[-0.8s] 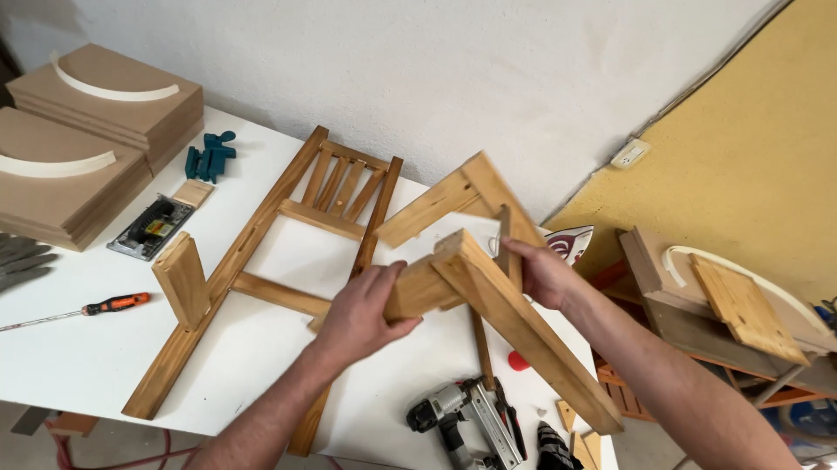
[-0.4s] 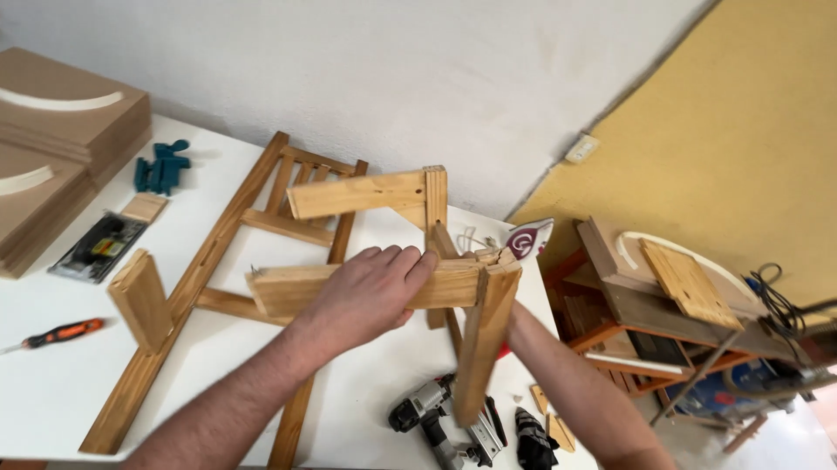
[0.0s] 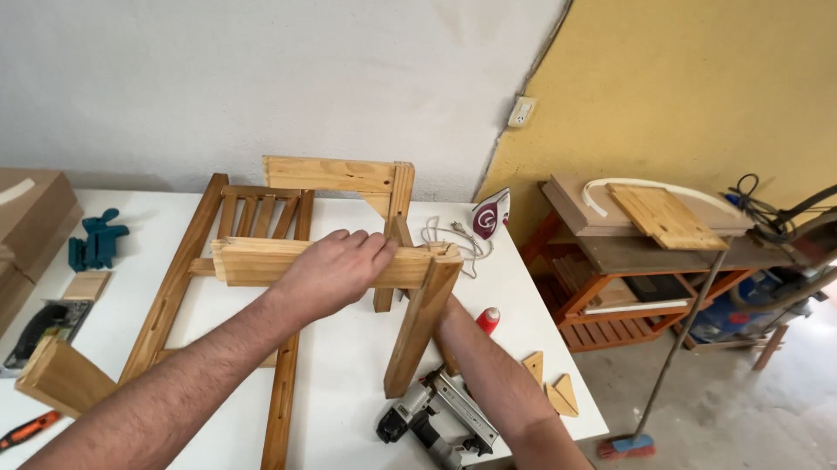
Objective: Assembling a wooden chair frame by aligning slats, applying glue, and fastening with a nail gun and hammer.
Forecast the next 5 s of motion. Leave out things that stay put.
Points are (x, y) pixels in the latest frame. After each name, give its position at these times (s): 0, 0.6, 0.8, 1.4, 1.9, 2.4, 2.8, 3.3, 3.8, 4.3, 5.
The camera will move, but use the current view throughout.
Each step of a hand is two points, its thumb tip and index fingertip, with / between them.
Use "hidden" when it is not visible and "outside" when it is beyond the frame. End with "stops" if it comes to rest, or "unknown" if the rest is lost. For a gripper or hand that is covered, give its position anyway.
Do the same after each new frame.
wooden chair leg assembly: (399, 232) (424, 248) (440, 248) (447, 255) (446, 259) (446, 253) (437, 250) (429, 249) (418, 243) (427, 241) (420, 242)
flat wooden rail: (320, 264) (360, 263) (354, 282) (363, 294) (357, 300) (357, 312) (368, 343) (352, 291) (329, 378) (328, 389) (336, 386)
left hand: (367, 269)/(386, 246) (385, 279)/(406, 269) (355, 298)/(404, 284) (376, 318)/(413, 302) (368, 321)/(408, 307) (374, 341)/(400, 307) (384, 367)/(386, 323) (355, 302)/(399, 289) (343, 407)/(316, 361) (346, 385)/(316, 357) (423, 351)/(425, 346)
right hand: (403, 256)/(396, 254) (413, 256)/(400, 276) (500, 297)/(456, 280) (434, 338)/(447, 313) (426, 342)/(441, 321) (439, 346)/(450, 324) (441, 347)/(454, 322) (440, 344)/(453, 323) (450, 312)/(461, 294) (493, 301)/(502, 284) (473, 336)/(481, 314)

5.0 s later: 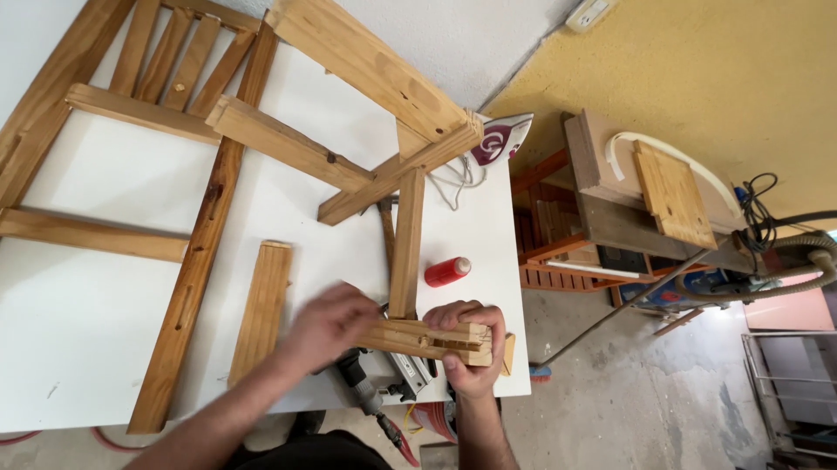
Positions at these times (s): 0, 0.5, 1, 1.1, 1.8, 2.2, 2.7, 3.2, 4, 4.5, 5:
wooden chair leg assembly: (411, 196) (403, 199) (401, 196) (400, 196) (397, 194) (408, 195) (398, 199) (375, 204) (391, 215) (406, 212) (443, 181)
left hand: (374, 318)/(378, 313) (402, 340)/(413, 344) (402, 344)/(400, 351) (398, 345)/(398, 352) (412, 332)/(405, 337) (408, 339)/(417, 331) (400, 342)/(404, 336) (403, 341)/(396, 339) (382, 324)/(379, 340) (316, 398)/(321, 417) (267, 356)/(261, 352)
right hand: (445, 355)/(463, 323) (431, 364)/(448, 331) (432, 360)/(450, 327) (432, 360)/(449, 327) (431, 351)/(449, 321) (442, 349)/(456, 319) (426, 350)/(443, 318) (404, 350)/(423, 320) (397, 325)/(417, 300) (421, 284)/(445, 266) (536, 198)/(542, 195)

